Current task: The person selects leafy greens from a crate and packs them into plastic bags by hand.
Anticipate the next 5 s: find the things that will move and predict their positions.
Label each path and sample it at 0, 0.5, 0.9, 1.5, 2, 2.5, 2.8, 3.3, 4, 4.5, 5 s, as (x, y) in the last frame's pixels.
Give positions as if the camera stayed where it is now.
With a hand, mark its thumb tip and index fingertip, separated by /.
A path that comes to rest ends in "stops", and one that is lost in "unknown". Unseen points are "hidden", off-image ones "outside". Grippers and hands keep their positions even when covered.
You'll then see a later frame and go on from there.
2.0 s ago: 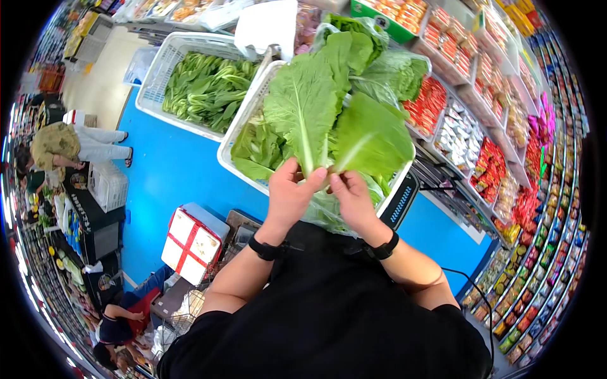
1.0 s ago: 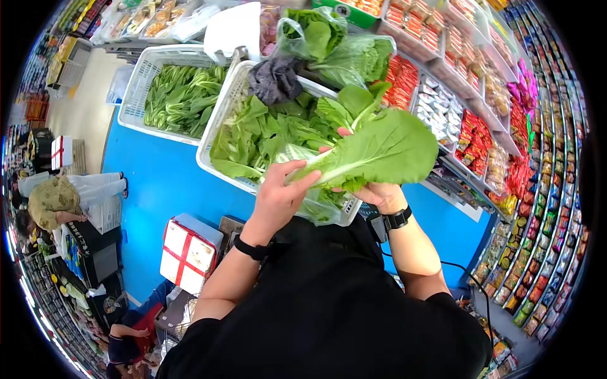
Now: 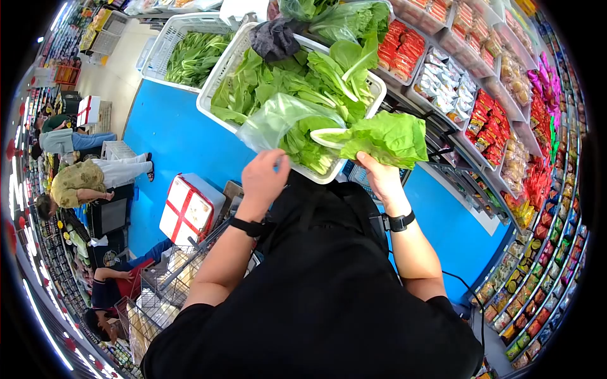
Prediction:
large-leafed bok choy bunch: (377, 139) (334, 133) (303, 138) (300, 148) (287, 128) (300, 160) (293, 158) (289, 148) (283, 137) (280, 140) (278, 135)
clear plastic bag of greens: (283, 126) (275, 122) (273, 118) (269, 119) (263, 127) (271, 133) (267, 130) (267, 129) (268, 123) (266, 125) (278, 129)
left hand: (287, 157)/(281, 150) (266, 154)/(254, 132) (251, 148)/(245, 128) (256, 148)/(254, 131) (269, 157)/(266, 138) (267, 172)/(265, 168) (267, 167)/(264, 160) (265, 169)/(263, 161) (262, 162)/(257, 154) (260, 160)/(256, 153) (233, 141)/(233, 134)
right hand: (359, 153)/(362, 135) (312, 149)/(317, 131) (312, 133)/(304, 121) (307, 155)/(311, 124) (292, 160)/(276, 145) (300, 166)/(315, 148) (290, 162)/(302, 149) (288, 145)/(296, 133) (287, 132)/(295, 122) (279, 134)/(288, 124) (326, 135)/(334, 128)

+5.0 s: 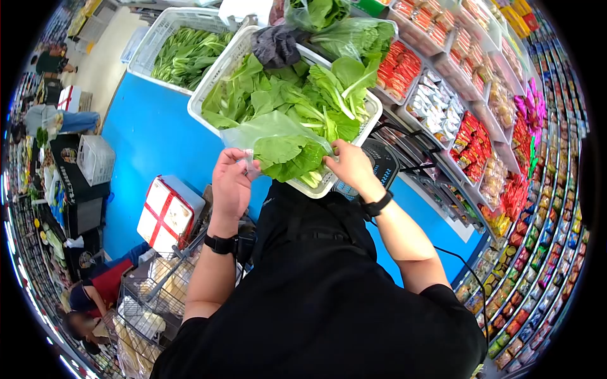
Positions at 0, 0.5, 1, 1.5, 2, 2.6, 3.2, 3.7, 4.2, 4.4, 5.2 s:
large-leafed bok choy bunch: (285, 153) (286, 119) (296, 108) (293, 108) (274, 101) hidden hidden hidden hidden hidden hidden
clear plastic bag of greens: (280, 144) (304, 139) (316, 128) (310, 127) (295, 120) (310, 135) (309, 103) stops
dark grey cloth: (276, 45) (276, 45) (276, 45) (276, 45) (276, 45) (276, 45) (276, 45) (263, 36) (278, 49) (288, 52) (284, 54)
left hand: (241, 160)/(241, 151) (220, 116)/(221, 112) (220, 100)/(223, 98) (221, 118)/(224, 112) (188, 115)/(195, 110) (326, 205)/(334, 191) (271, 77)/(269, 69) (239, 15)/(245, 10) (298, 51)/(300, 43) (293, 39)/(292, 36) (253, 55)/(251, 50)
right hand: (329, 155)/(336, 148) (353, 118)/(356, 119) (377, 99)/(381, 97) (361, 78)/(363, 72) (350, 77)/(349, 69) (380, 122)/(381, 120) (384, 149)/(388, 146) (386, 169)/(390, 166) (376, 161)/(378, 158) (379, 155)/(381, 153) (368, 160)/(369, 158)

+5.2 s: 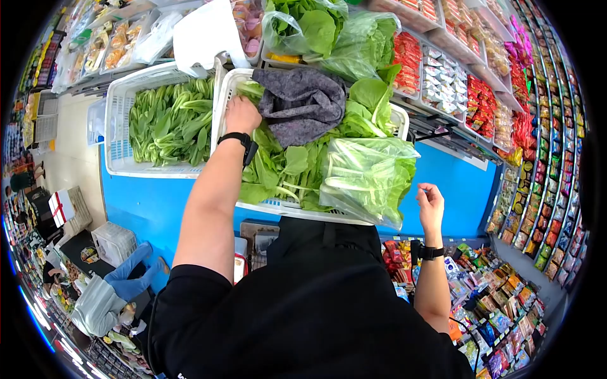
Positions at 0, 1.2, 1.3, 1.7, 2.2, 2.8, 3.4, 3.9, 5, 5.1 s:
long-stemmed bok choy bunch: (249, 91) (232, 122) (231, 132) (287, 119) (339, 120) (312, 145) (324, 136) (327, 137) (346, 129) (347, 125)
left hand: (250, 105)/(243, 98) (215, 146)/(198, 150) (204, 158)/(195, 168) (275, 175)/(258, 157) (313, 200)/(310, 185) (287, 181)/(287, 163) (307, 198)/(295, 163) (314, 195)/(310, 168) (324, 203)/(313, 178) (320, 198)/(308, 172)
right hand: (420, 188)/(419, 184) (420, 185)/(421, 181) (413, 182)/(414, 176) (308, 185)/(309, 166) (323, 174)/(311, 157) (293, 188)/(290, 183) (327, 187)/(318, 169) (326, 187)/(318, 172) (332, 185)/(326, 176) (335, 184)/(330, 175)

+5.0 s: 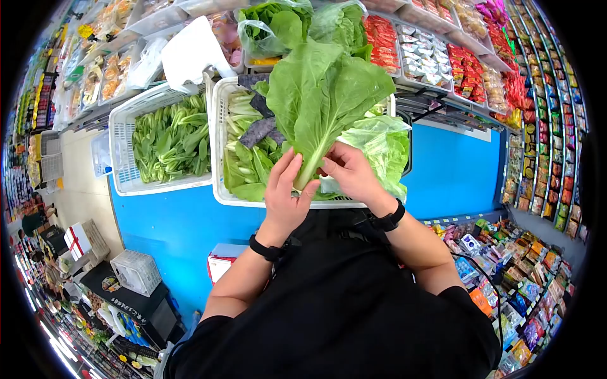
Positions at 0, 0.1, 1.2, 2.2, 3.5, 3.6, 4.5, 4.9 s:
long-stemmed bok choy bunch: (321, 104) (321, 101) (296, 106) (240, 100) (411, 129) (439, 127) (444, 139) (438, 147)
left hand: (314, 177)/(297, 153) (310, 174)/(293, 149) (292, 173)/(298, 148) (243, 163)/(246, 139) (375, 188)/(384, 176) (391, 181)/(388, 165) (417, 181)/(404, 179) (437, 178)/(423, 159)
right hand: (319, 159)/(313, 153) (320, 157)/(316, 151) (306, 182)/(309, 160) (374, 116)/(373, 108) (422, 142)/(410, 123) (447, 139)/(439, 122) (452, 147)/(442, 136) (443, 152)/(427, 141)

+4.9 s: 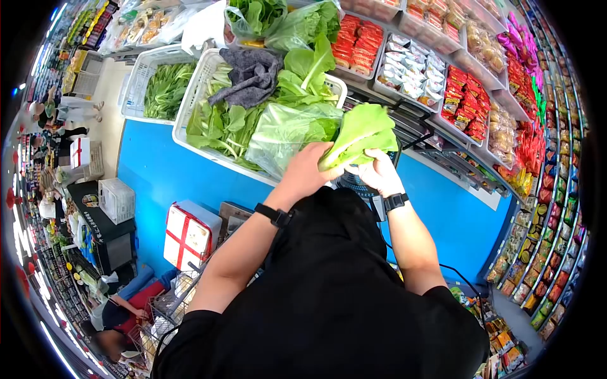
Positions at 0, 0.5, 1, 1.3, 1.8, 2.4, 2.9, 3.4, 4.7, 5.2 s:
clear plastic bag of greens: (289, 135) (289, 135) (289, 135) (286, 143) (283, 141) (270, 136) (254, 139) (259, 139) (261, 139) (249, 133)
long-stemmed bok choy bunch: (358, 137) (403, 158) (382, 152) (369, 128) (356, 146) (299, 150) (303, 144) (289, 150) (256, 146) (245, 135)
left hand: (339, 167)/(329, 142) (349, 190)/(364, 180) (325, 179)/(325, 153) (301, 178)/(285, 188) (268, 173)/(271, 175) (256, 174)/(256, 161) (278, 169)/(264, 145) (261, 175)/(253, 154) (208, 165)/(211, 153) (191, 144)/(195, 138)
right hand: (366, 147)/(355, 133) (420, 138)/(375, 123) (400, 125)/(367, 116) (368, 140)/(360, 122) (354, 158)/(349, 144) (292, 172)/(292, 160) (289, 173)/(289, 155) (295, 160)/(291, 135) (305, 128)/(308, 126) (289, 104)/(293, 106)

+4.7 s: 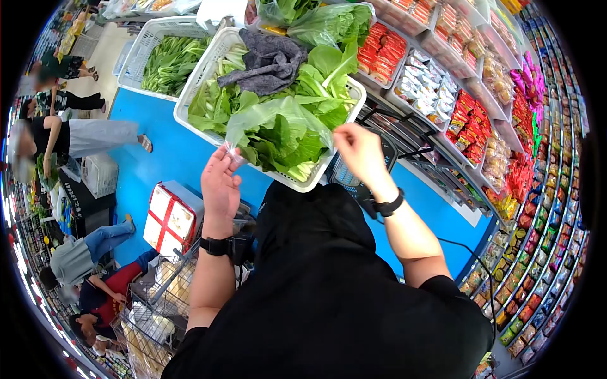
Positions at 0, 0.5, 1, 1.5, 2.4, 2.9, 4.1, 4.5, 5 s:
clear plastic bag of greens: (280, 133) (269, 127) (246, 102) (276, 137) (337, 106) outside (387, 18) (366, 1) outside
long-stemmed bok choy bunch: (283, 142) (271, 129) (246, 92) (280, 128) (341, 98) outside (386, 16) outside outside
left hand: (225, 155)/(228, 141) (206, 128)/(210, 122) (176, 98)/(179, 90) (207, 122)/(190, 99) (272, 69)/(274, 53) (167, 33)/(175, 26) (369, 27)/(374, 29) (347, 13)/(352, 14) (298, 23)/(303, 22)
right hand: (336, 133)/(337, 130) (327, 106)/(329, 109) (323, 59)/(335, 64) (368, 105)/(375, 107) (421, 100)/(431, 94) outside outside outside outside

